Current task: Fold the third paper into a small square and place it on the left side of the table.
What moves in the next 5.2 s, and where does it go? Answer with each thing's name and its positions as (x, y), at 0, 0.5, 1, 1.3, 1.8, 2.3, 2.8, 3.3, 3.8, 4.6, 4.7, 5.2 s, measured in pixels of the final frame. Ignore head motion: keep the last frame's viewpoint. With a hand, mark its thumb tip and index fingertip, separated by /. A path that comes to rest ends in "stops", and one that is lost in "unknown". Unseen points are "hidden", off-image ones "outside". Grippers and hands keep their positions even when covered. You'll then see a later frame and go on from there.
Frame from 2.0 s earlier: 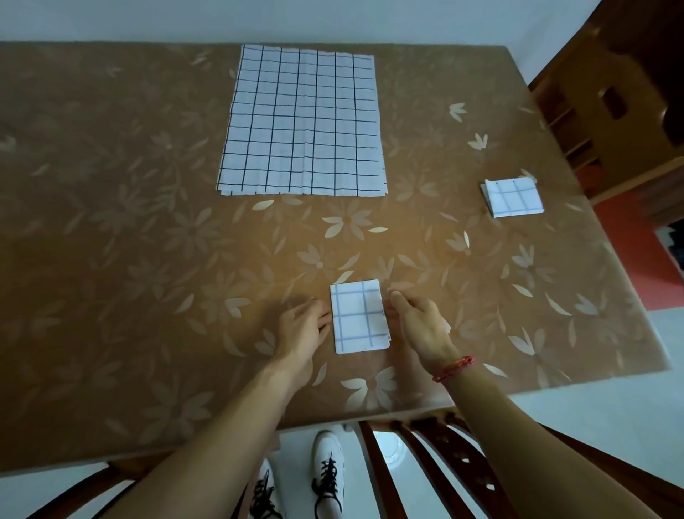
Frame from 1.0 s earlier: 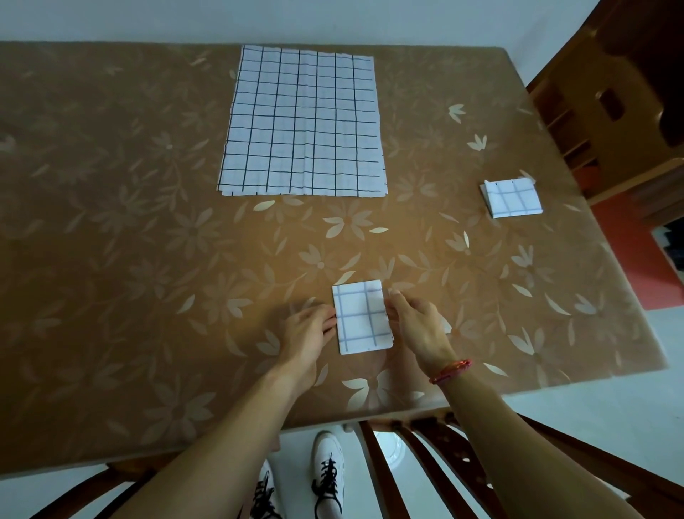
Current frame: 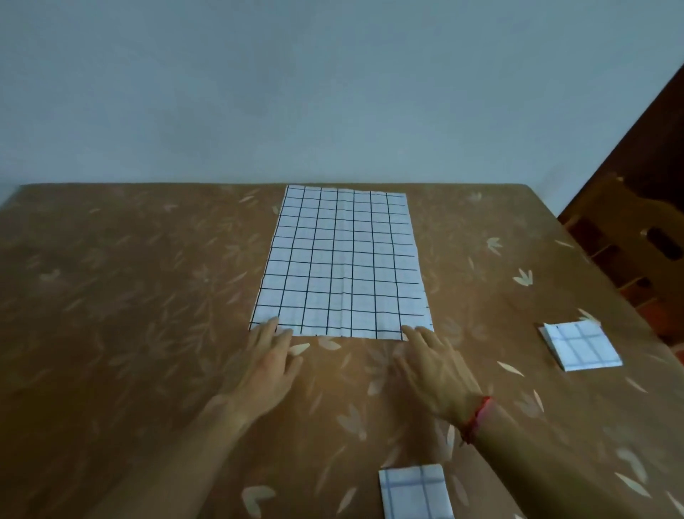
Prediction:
white checked paper sheet: (344, 259) (344, 259) (338, 266) (313, 272) (255, 327) (162, 484) outside outside (194, 486) (182, 493) (187, 491) (190, 490)
left hand: (302, 350)/(290, 333) (299, 326)/(288, 300) (269, 323)/(277, 313) (243, 313)/(244, 317) (117, 416)/(122, 416) outside outside outside (69, 471)/(73, 442) outside outside outside
right hand: (397, 353)/(402, 324) (378, 329)/(382, 305) (344, 351)/(374, 306) (375, 338)/(370, 315) (371, 400)/(365, 392) outside outside outside/(320, 516) (319, 467)/(328, 474) outside outside outside

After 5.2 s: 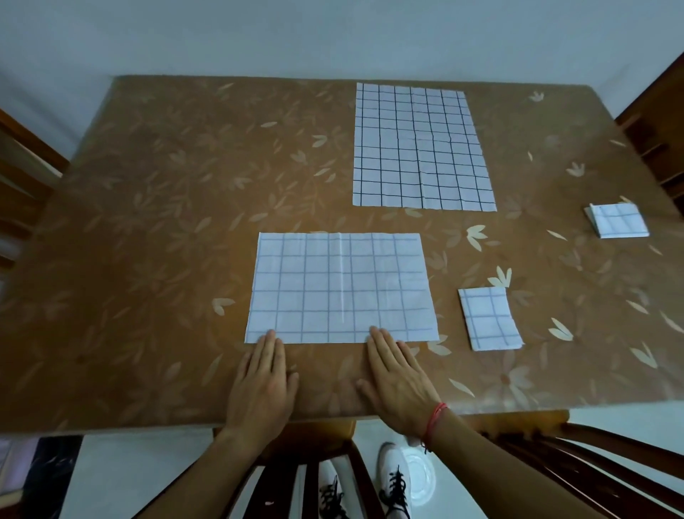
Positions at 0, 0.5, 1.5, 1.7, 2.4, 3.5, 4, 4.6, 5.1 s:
white checked paper sheet: (341, 288) (341, 288) (340, 286) (342, 286) (357, 288) (368, 314) (358, 343) (356, 319) (355, 316)
left hand: (296, 371)/(276, 347) (286, 364)/(262, 338) (316, 358)/(306, 329) (314, 359)/(306, 331) (359, 363)/(343, 324) (333, 366)/(356, 340) (318, 412)/(322, 381) (298, 338)/(301, 348) (304, 345)/(290, 312)
right hand: (361, 376)/(373, 342) (412, 369)/(421, 329) (425, 294)/(424, 302) (413, 281)/(423, 295) (426, 305)/(435, 315) (440, 356)/(436, 335) (427, 377)/(422, 377) (415, 329)/(413, 321) (409, 309)/(417, 303)

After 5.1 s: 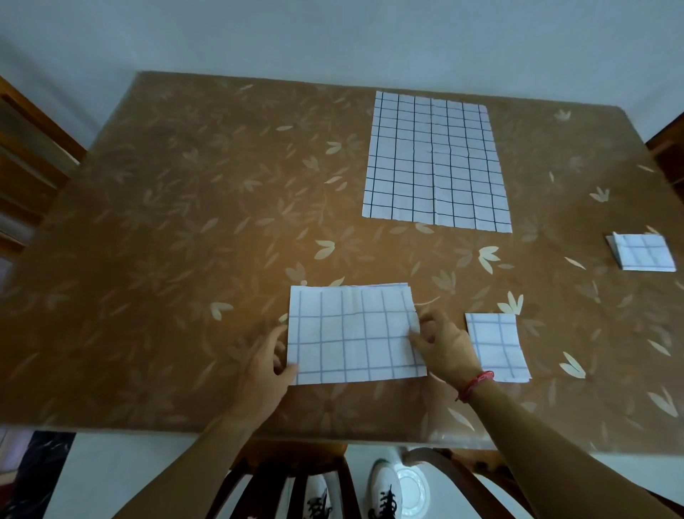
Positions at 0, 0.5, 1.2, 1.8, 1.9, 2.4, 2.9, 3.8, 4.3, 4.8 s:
white checked paper sheet: (354, 333) (353, 333) (355, 333) (353, 333) (353, 334) (354, 334) (356, 332) (365, 336) (362, 350) (343, 378)
left hand: (299, 359)/(288, 324) (352, 413)/(350, 372) (336, 418)/(325, 381) (312, 421)/(297, 381) (313, 417)/(298, 383) (336, 388)/(330, 360) (334, 379)/(329, 356) (350, 398)/(343, 365) (330, 407)/(336, 382) (290, 420)/(300, 398)
right hand: (412, 330)/(420, 325) (354, 401)/(358, 367) (342, 418)/(347, 383) (395, 413)/(414, 373) (395, 410)/(413, 371) (410, 331)/(411, 338) (401, 306)/(408, 320) (402, 366)/(401, 363) (412, 387)/(417, 347) (390, 409)/(389, 397)

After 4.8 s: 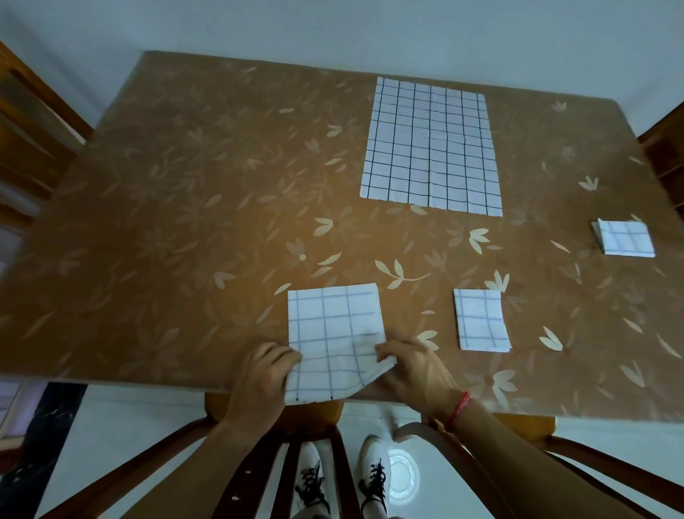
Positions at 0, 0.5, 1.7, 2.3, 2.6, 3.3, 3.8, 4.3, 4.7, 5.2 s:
white checked paper sheet: (337, 342) (338, 320) (333, 317) (335, 317) (332, 317) (333, 317) (348, 316) (356, 341) (351, 336) (347, 330)
left hand: (287, 379)/(297, 359) (298, 350)/(293, 355) (300, 326)/(289, 297) (299, 326)/(290, 295) (301, 325)/(291, 294) (300, 326)/(291, 294) (328, 364)/(326, 330) (322, 368)/(325, 360) (322, 358)/(323, 358) (316, 346)/(309, 332)
right hand: (379, 369)/(379, 360) (377, 337)/(384, 334) (307, 330)/(319, 296) (347, 326)/(365, 289) (343, 312)/(341, 270) (347, 293)/(346, 295) (382, 317)/(385, 297) (390, 347)/(380, 346) (380, 365)/(380, 355) (368, 331)/(373, 307)

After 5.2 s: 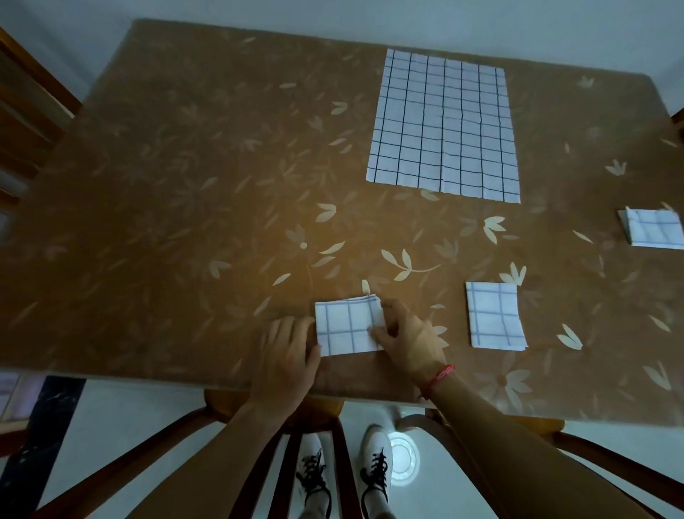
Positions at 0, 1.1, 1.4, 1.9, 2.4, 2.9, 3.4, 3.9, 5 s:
white checked paper sheet: (349, 325) (346, 327) (346, 326) (347, 329) (316, 314) (198, 321) (140, 300) (145, 286) (148, 279)
left hand: (316, 342)/(309, 327) (317, 342)/(315, 313) (321, 338)/(326, 309) (322, 319)/(331, 285) (288, 301)/(279, 284) (163, 319)/(159, 310) unknown
right hand: (372, 326)/(378, 301) (358, 334)/(369, 305) (356, 338)/(362, 299) (358, 312)/(344, 285) (344, 293)/(350, 294) (230, 312)/(232, 313) (164, 296)/(174, 295) (162, 284)/(174, 281) (148, 288)/(162, 249)

